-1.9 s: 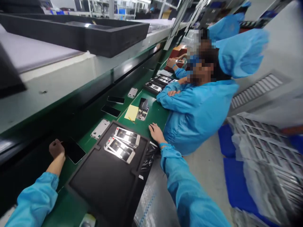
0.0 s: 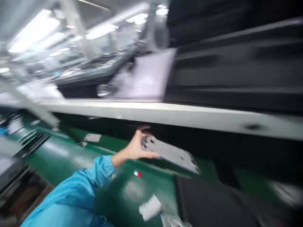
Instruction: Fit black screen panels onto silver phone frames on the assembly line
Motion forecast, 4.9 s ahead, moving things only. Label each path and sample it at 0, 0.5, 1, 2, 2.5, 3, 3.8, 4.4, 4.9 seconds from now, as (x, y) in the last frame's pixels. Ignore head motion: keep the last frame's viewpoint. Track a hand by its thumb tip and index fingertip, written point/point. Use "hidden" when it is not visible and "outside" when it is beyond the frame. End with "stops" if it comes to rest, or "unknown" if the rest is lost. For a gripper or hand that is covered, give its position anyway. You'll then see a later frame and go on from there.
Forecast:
silver phone frame: (170, 154) (117, 146) (123, 191) (130, 157) (112, 157) (116, 162) (120, 154) (124, 164) (124, 169)
black screen panel: hidden hidden (142, 162) (136, 154) (130, 137) (145, 170) (129, 182) (128, 162) (124, 169)
left hand: (160, 158)/(151, 128) (100, 134)/(119, 136) (113, 163)/(142, 171) (116, 165)/(129, 152) (97, 135)/(122, 139) (104, 139)/(122, 143) (101, 139)/(114, 136) (106, 157)/(118, 146) (108, 146)/(124, 154)

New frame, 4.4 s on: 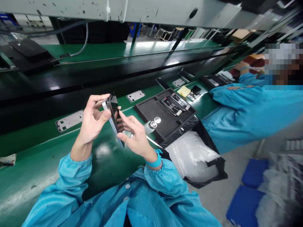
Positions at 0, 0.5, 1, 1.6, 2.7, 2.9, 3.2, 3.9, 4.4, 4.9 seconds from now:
silver phone frame: (113, 123) (117, 127) (126, 138) (105, 119) (150, 86) stops
black screen panel: (116, 117) (117, 127) (126, 138) (105, 119) (150, 86) stops
silver phone frame: (178, 83) (178, 83) (178, 83) (178, 83) (178, 83) (178, 83) (178, 83) (203, 65) (171, 64) (134, 94)
left hand: (110, 110)/(108, 97) (98, 99)/(118, 102) (118, 108)/(126, 111) (81, 93)/(97, 94) (131, 76)/(125, 75) (151, 71)/(146, 67) (190, 78)/(187, 70) (202, 68)/(199, 57) (171, 43)/(171, 55) (126, 75)/(138, 81)
right hand: (117, 136)/(117, 111) (132, 116)/(123, 102) (134, 113)/(129, 126) (114, 138)/(124, 146) (199, 96)/(202, 96) (197, 100)/(200, 99) (197, 105)/(197, 103) (198, 105)/(198, 104) (192, 100)/(189, 99) (166, 109)/(170, 104)

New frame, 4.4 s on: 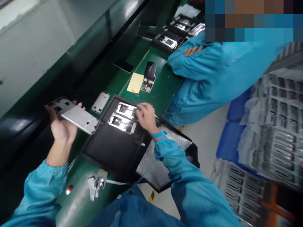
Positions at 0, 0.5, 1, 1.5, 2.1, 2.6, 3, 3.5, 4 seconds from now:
silver phone frame: (74, 115) (64, 161) (93, 190) (83, 177) (51, 188) (66, 213) (58, 186) (54, 187) (65, 189)
black screen panel: (122, 124) (117, 128) (67, 211) outside outside outside outside outside outside
left hand: (47, 102)/(69, 101) (22, 181)/(51, 161) outside/(65, 222) outside outside outside outside outside outside
right hand: (139, 109)/(137, 105) (119, 133)/(121, 123) (75, 222)/(90, 200) outside (67, 193)/(73, 192) outside outside outside outside

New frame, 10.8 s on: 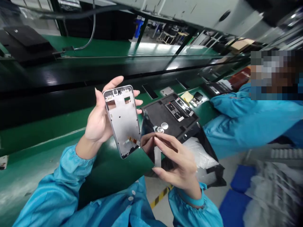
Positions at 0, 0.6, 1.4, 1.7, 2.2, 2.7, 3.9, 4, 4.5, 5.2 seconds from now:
silver phone frame: (123, 121) (133, 115) (128, 115) (141, 134) (146, 146) (120, 120) (126, 100) (135, 94) stops
black screen panel: (151, 142) (135, 126) (129, 114) (141, 134) (146, 146) (120, 120) (126, 100) (135, 94) stops
silver phone frame: (167, 92) (167, 92) (167, 92) (167, 92) (167, 92) (167, 92) (167, 92) (167, 92) (167, 92) (214, 66)
left hand: (94, 78)/(123, 78) (106, 80)/(120, 79) (118, 89)/(126, 85) (125, 91)/(146, 105) (138, 108)/(149, 113) (93, 80)/(112, 83) (121, 79)/(116, 75) (120, 78)/(114, 73) (181, 87)/(177, 77) (189, 82)/(184, 76)
right hand: (152, 166)/(154, 138) (140, 155)/(143, 125) (120, 137)/(124, 114) (158, 111)/(136, 113) (160, 116)/(146, 131) (134, 141)/(133, 158) (182, 113)/(184, 109) (182, 110)/(184, 107) (173, 116)/(174, 112) (172, 118)/(174, 112)

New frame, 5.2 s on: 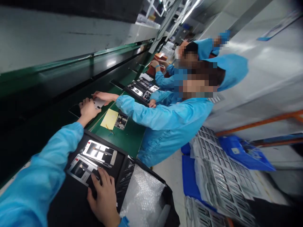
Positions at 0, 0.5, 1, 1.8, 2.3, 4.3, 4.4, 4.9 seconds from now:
silver phone frame: (98, 102) (2, 153) hidden hidden hidden hidden hidden hidden
black screen panel: (84, 171) (91, 169) outside hidden hidden hidden hidden hidden
left hand: (99, 110)/(92, 102) outside unknown
right hand: (88, 190)/(89, 175) (94, 182)/(100, 165) outside unknown

